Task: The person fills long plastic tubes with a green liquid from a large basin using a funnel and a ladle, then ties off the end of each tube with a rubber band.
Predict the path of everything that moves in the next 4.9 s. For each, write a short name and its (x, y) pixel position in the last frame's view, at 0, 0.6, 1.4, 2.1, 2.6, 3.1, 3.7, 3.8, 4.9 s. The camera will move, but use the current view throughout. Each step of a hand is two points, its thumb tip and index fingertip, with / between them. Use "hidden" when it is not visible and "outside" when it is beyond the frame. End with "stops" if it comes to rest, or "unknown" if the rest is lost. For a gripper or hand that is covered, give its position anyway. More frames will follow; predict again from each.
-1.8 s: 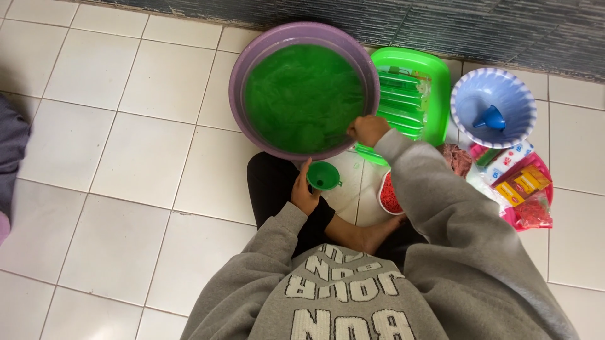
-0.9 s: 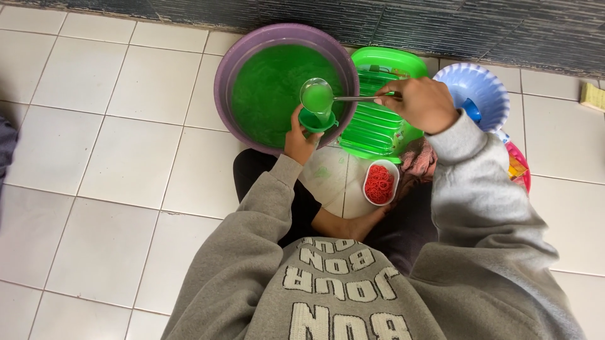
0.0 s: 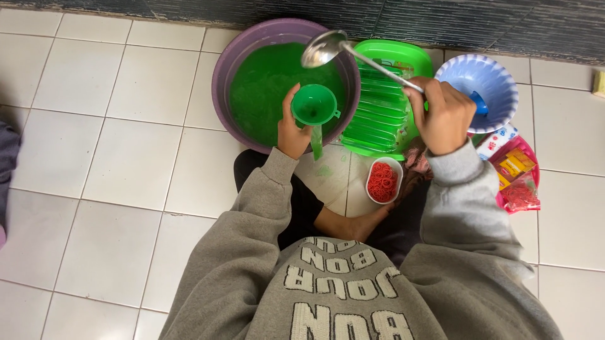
metal ladle: (359, 57) (340, 110) (353, 78) (350, 90) (370, 56) (340, 107) (351, 85) (353, 81) (348, 189)
green funnel: (314, 105) (308, 99) (316, 110) (311, 106) (304, 97) (302, 95) (307, 103) (310, 106) (334, 150)
left hand: (316, 114)/(296, 83) (313, 113)/(291, 81) (326, 123)/(301, 92) (320, 118)/(290, 84) (314, 110)/(283, 74) (314, 112)/(283, 79) (318, 117)/(291, 89) (320, 120)/(294, 92) (330, 152)/(320, 124)
right hand: (404, 87)/(411, 85) (351, 114)/(355, 117) (398, 81)/(398, 79) (406, 121)/(408, 115) (406, 103)/(409, 98) (358, 126)/(359, 122) (381, 97)/(379, 96) (385, 99)/(384, 95) (358, 211)/(358, 211)

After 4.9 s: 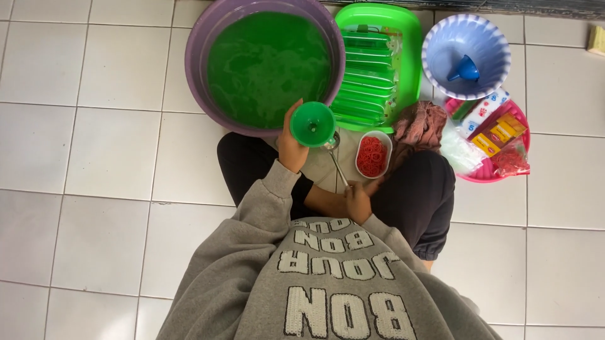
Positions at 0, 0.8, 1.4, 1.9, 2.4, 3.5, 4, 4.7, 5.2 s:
metal ladle: (337, 164) (340, 185) stops
green funnel: (313, 125) (329, 135) (327, 149) stops
long plastic tube: hidden hidden (317, 149) (326, 146) (336, 144) (353, 169) (352, 170) stops
left hand: (312, 127)/(298, 97) (323, 146)/(309, 121) (320, 144)/(306, 125) (334, 135)/(325, 114) (343, 126)/(346, 122) (358, 148)/(349, 156) (352, 138)/(345, 154) (352, 135)/(345, 151) (349, 132)/(345, 152)
right hand: (347, 186)/(348, 185) (343, 148)/(344, 146) (334, 146)/(340, 144) (328, 138)/(323, 133) (340, 124)/(331, 120) (342, 168)/(352, 156) (349, 161)/(345, 157) (375, 169)/(339, 144) (370, 177)/(350, 152)

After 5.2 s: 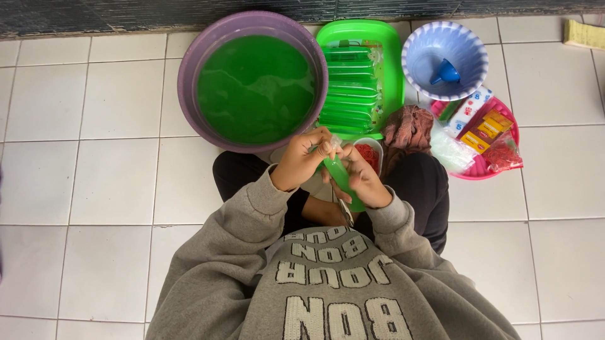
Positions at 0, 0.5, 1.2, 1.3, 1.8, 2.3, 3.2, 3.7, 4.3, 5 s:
long plastic tube: (341, 178) (345, 188) (344, 136) (347, 136) (350, 140) (346, 151) (348, 157) (352, 161) (341, 165) (330, 178)
red rubber band: hidden hidden hidden hidden hidden hidden hidden (368, 147) (352, 146) (346, 157)
left hand: (332, 137)/(331, 158) (351, 158)/(347, 172) (348, 121)/(342, 133) (348, 118)/(343, 131) (353, 123)/(349, 136) (350, 127)/(348, 139) (355, 131)/(353, 144) (351, 132)/(351, 145) (343, 143)/(344, 151) (338, 153)/(341, 167)
right hand: (356, 179)/(336, 158) (335, 177)/(324, 183) (371, 156)/(373, 154) (371, 146)/(373, 145) (369, 143)/(370, 146) (369, 153)/(373, 151) (358, 153)/(367, 154) (368, 143)/(370, 148) (352, 148)/(355, 146) (353, 145)/(357, 148)

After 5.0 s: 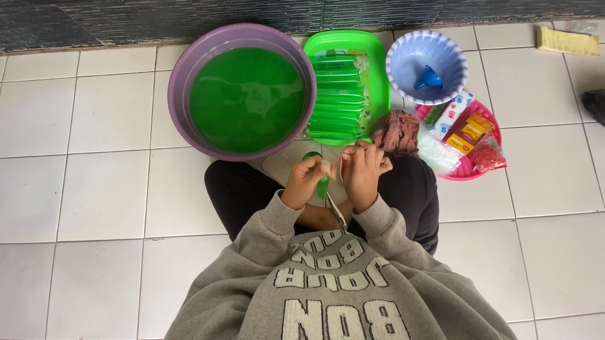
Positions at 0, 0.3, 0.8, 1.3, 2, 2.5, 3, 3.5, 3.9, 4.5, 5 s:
long plastic tube: (322, 185) (324, 193) (322, 163) (324, 141) (327, 136) (320, 153) (325, 182) (300, 158) (299, 164) (299, 171) (276, 135)
red rubber band: (337, 164) (332, 168) (336, 160) (341, 151) (342, 149) (330, 147) (340, 148) (327, 150) (318, 152) (304, 154) (299, 154)
left hand: (329, 160)/(333, 174) (319, 157)/(324, 164) (331, 139)/(325, 146) (333, 126)/(324, 137) (328, 117)/(333, 134) (324, 133)/(329, 147) (344, 149)/(342, 162) (320, 135)/(324, 132) (327, 144)/(331, 146) (299, 128)/(308, 142) (277, 129)/(286, 142)
right hand: (344, 152)/(348, 155) (347, 161)/(346, 171) (346, 203)/(345, 210) (379, 175)/(368, 185) (373, 186)/(357, 193) (359, 158)/(350, 171) (353, 135)/(339, 146) (328, 163)/(316, 145) (325, 170)/(312, 171) (310, 165)/(307, 178) (334, 174)/(318, 182)

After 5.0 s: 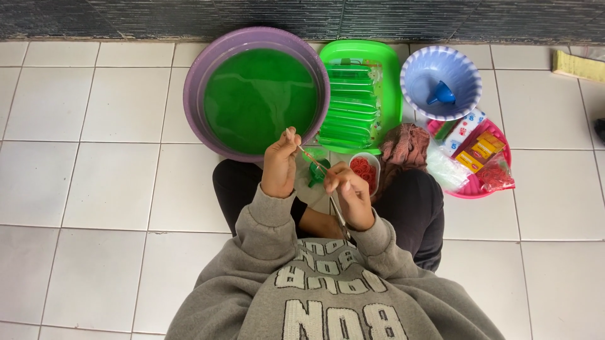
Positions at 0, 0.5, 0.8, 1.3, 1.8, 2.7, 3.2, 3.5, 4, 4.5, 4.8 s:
long plastic tube: (290, 138) (313, 175) (316, 173) (333, 174) (329, 194) (343, 175) (323, 169) (320, 170) (315, 173) stops
red rubber band: (313, 159) (324, 161) (334, 167) (335, 173) (324, 177) (345, 170) (340, 158) (337, 157) (328, 155) (326, 161) (328, 163)
left hand: (292, 131)/(300, 145) (325, 156)/(324, 163) (337, 161)/(333, 169) (336, 167)/(329, 172) (336, 180)/(333, 179) (333, 165)/(350, 170) (327, 162)/(316, 150) (328, 162)/(316, 152) (319, 158)/(325, 149) (318, 157)/(322, 158) (316, 153)/(322, 152)
right hand: (347, 181)/(329, 187) (331, 172)/(321, 158) (328, 173)/(324, 168) (333, 177)/(333, 175) (335, 181)/(327, 175) (345, 154)/(355, 139) (331, 160)/(353, 145) (333, 158)/(347, 158) (349, 172)/(341, 147) (336, 188)/(332, 153) (343, 197)/(343, 148)

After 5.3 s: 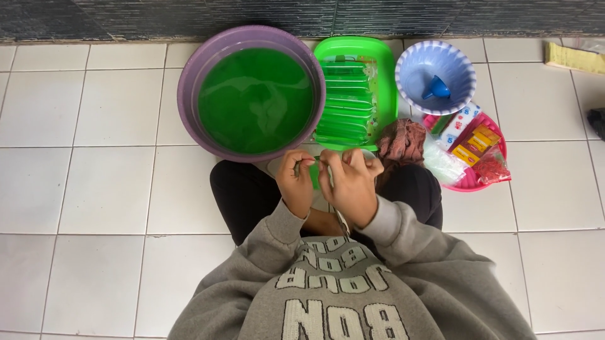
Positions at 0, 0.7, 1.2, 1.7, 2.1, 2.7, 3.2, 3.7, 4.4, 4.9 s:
long plastic tube: (314, 176) (328, 191) (322, 167) (314, 172) (320, 173) (322, 194) (326, 186) (346, 167) (359, 79) (358, 84)
red rubber band: (317, 160) (330, 174) (330, 167) (317, 167) (325, 164) (325, 165) hidden hidden hidden hidden
left hand: (306, 153)/(312, 164) (316, 167)/(322, 177) (313, 161)/(326, 165) (311, 155)/(308, 153) (323, 169)/(324, 159) (321, 168)/(322, 161) (326, 172)/(325, 158) (331, 157)/(334, 145) (358, 98)/(354, 82) (361, 101)/(353, 85)
right hand: (327, 163)/(322, 158) (331, 186)/(340, 189) (334, 168)/(317, 162) (321, 174)/(317, 165) (329, 169)/(325, 167) (338, 169)/(326, 168) (343, 160)/(343, 154) (358, 169)/(349, 167) (372, 80)/(383, 71) (372, 96)/(383, 85)

